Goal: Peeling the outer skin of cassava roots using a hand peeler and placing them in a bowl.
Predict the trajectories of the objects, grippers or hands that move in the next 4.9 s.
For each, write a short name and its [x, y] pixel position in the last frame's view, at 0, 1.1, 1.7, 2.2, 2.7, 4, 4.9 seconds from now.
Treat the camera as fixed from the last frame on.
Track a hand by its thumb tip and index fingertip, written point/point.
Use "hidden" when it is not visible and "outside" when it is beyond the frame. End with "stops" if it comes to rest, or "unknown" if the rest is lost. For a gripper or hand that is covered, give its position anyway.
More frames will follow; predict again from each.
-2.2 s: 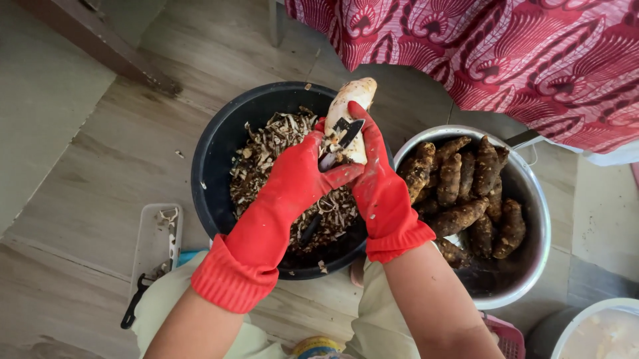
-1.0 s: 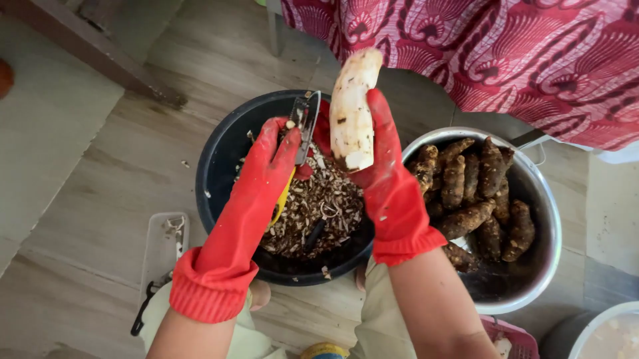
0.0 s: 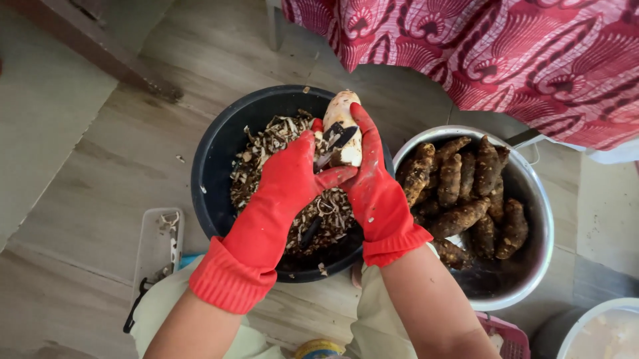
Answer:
peeled white cassava root: [343, 128] [349, 112] [335, 130] [324, 138] [326, 137] [339, 131] [329, 152]
yellow-handled peeling knife: [329, 150] [323, 145] [324, 145] [322, 161] [329, 163] [277, 107] [279, 109]
left hand: [354, 170]/[319, 132] [320, 137]/[305, 153] [326, 156]/[309, 140] [344, 183]/[313, 146] [341, 180]/[313, 145] [276, 131]/[278, 105] [276, 127]/[273, 107]
right hand: [356, 105]/[320, 118] [368, 97]/[345, 119] [353, 93]/[334, 118] [351, 102]/[320, 120] [357, 107]/[314, 119] [380, 116]/[324, 139] [353, 155]/[334, 140]

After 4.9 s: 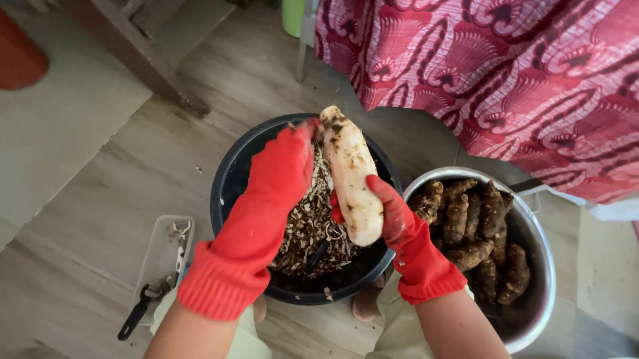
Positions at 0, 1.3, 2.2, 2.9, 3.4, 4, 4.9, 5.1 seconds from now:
peeled white cassava root: [351, 176] [335, 181] [351, 175] [352, 173] [365, 168] [383, 158] stops
yellow-handled peeling knife: [315, 132] [314, 120] [332, 153] [331, 148] [339, 153] [348, 183] [351, 192] [352, 192]
left hand: [310, 147]/[308, 130] [300, 148]/[297, 118] [315, 166]/[319, 137] [315, 168]/[319, 135] [321, 175]/[324, 153] [334, 194]/[335, 182] [333, 196]/[343, 177] [332, 197]/[347, 180]
right hand: [375, 180]/[356, 166] [320, 225]/[335, 168] [328, 212]/[339, 162] [338, 212]/[343, 164] [357, 177]/[337, 171] [397, 159]/[357, 165] [405, 142]/[366, 148] [395, 139]/[369, 141]

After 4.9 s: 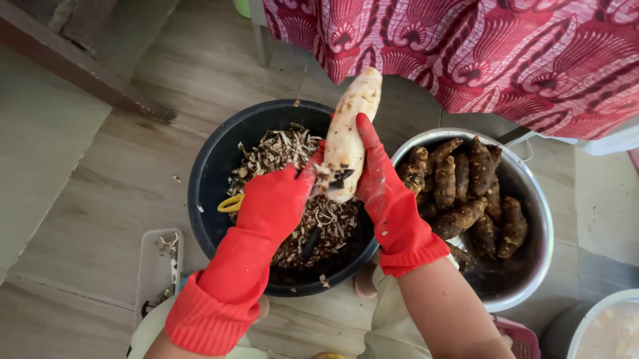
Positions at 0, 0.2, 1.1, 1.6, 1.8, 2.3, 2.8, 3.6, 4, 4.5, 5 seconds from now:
peeled white cassava root: [349, 136] [349, 138] [417, 148] [484, 358] outside hidden hidden hidden hidden hidden hidden
yellow-handled peeling knife: [321, 182] [323, 181] [268, 188] [238, 192] [231, 195] [245, 188] [278, 166] [268, 175] [280, 179] [293, 171] [316, 140]
brown unpeeled cassava root: [445, 182] [445, 182] [445, 182] [445, 182] [445, 182] [445, 182] [445, 182] [434, 178] [425, 174] [352, 144] [327, 154]
left hand: [303, 189]/[310, 168] [303, 190]/[316, 169] [278, 179]/[266, 172] [246, 160]/[248, 167] [240, 175]/[231, 166] [253, 165]/[253, 166] [284, 151]/[278, 134] [269, 159]/[262, 133] [277, 156]/[275, 122] [337, 185]/[296, 115] [341, 181]/[319, 114]
right hand: [365, 120]/[327, 132] [353, 118]/[330, 124] [420, 134]/[435, 122] [492, 255]/[487, 257] [487, 291]/[488, 291] [462, 268]/[478, 265] [448, 206]/[474, 202] [417, 191]/[437, 179] [449, 159]/[447, 153] [385, 103]/[344, 127] [345, 120]/[310, 132]

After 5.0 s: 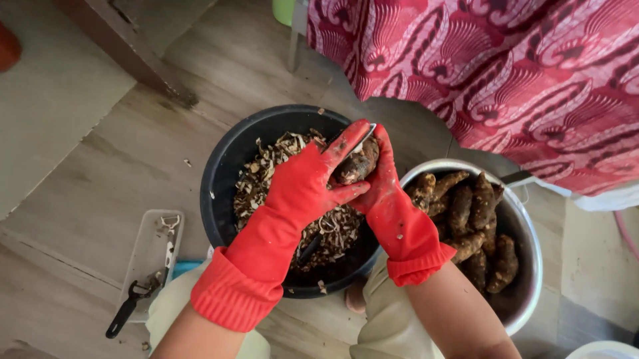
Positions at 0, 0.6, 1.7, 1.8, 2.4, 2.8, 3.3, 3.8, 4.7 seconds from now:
yellow-handled peeling knife: [357, 147] [356, 148] [353, 144] [353, 147] [315, 137] [277, 144] [315, 138] [322, 143] [290, 175]
brown unpeeled cassava root: [356, 163] [360, 163] [353, 156] [352, 160] [367, 150] [359, 149] [340, 154] [341, 159] [347, 142]
left hand: [374, 190]/[366, 123] [373, 185]/[369, 123] [359, 176]/[363, 128] [360, 176]/[365, 129] [331, 162]/[316, 119] [278, 148]/[269, 131] [355, 161]/[314, 82] [356, 164]/[317, 90] [314, 134]/[297, 112]
right hand: [380, 134]/[342, 140] [368, 151]/[357, 133] [359, 147]/[350, 127] [359, 147]/[348, 129] [399, 139]/[370, 139] [330, 157]/[349, 130] [319, 183]/[341, 130] [328, 179]/[338, 133] [328, 169]/[353, 133]

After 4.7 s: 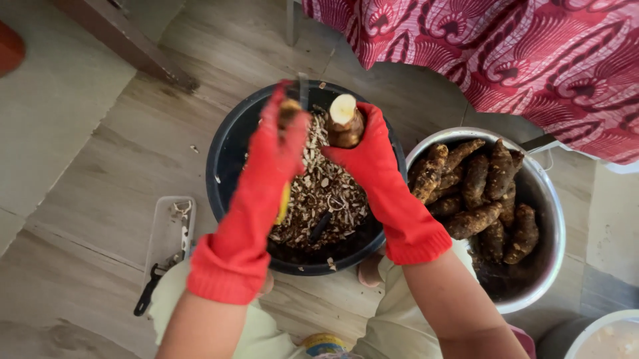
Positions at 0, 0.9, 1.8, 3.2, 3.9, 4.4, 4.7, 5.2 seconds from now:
yellow-handled peeling knife: [290, 160] [264, 197] stops
brown unpeeled cassava root: [344, 123] [358, 151] [331, 212] stops
black hand peeler: [321, 226] [323, 226] [319, 238] [320, 233] [320, 223] [322, 233] [322, 198] [320, 195]
left hand: [308, 116]/[290, 92] [335, 228]/[324, 223] [321, 241]/[318, 225] [322, 225]/[320, 224] [324, 215]/[322, 215] [325, 223]/[322, 223] [326, 195]/[322, 198] [322, 194]/[319, 196]
right hand: [328, 152]/[353, 111] [371, 138]/[350, 144] [342, 208]/[326, 217] [341, 211]/[328, 220] [341, 208]/[328, 220] [341, 209]/[332, 221] [342, 205]/[332, 218] [344, 204]/[329, 218]

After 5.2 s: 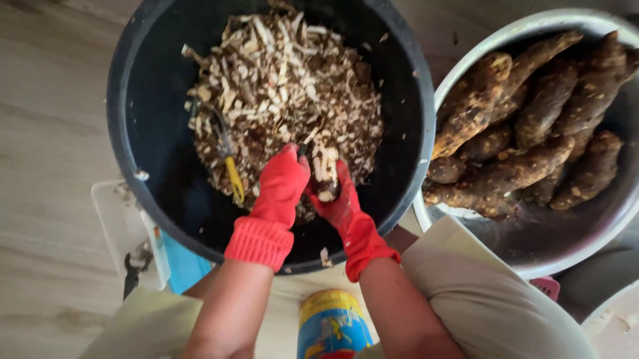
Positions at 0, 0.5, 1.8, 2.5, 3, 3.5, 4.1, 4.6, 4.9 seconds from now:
brown unpeeled cassava root: [324, 171] [324, 171] [329, 158] [331, 163] [329, 167] [333, 164] [337, 162] [339, 159] [341, 159]
black hand peeler: [302, 152] [302, 153] [315, 197] [311, 150] [305, 158] [312, 168] [322, 181] [325, 179] [322, 161]
left hand: [301, 160]/[299, 157] [300, 156]/[298, 151] [314, 212]/[310, 195] [312, 159]/[308, 157] [309, 162]/[304, 157] [312, 167]/[305, 158] [322, 185]/[318, 179] [326, 184]/[322, 173] [323, 163]/[318, 155]
right hand: [337, 159]/[319, 172] [337, 156]/[319, 171] [336, 153]/[323, 165] [347, 159]/[324, 171] [346, 160]/[326, 173] [349, 156]/[326, 167] [353, 159]/[324, 172] [352, 168]/[327, 176] [368, 157]/[335, 162]

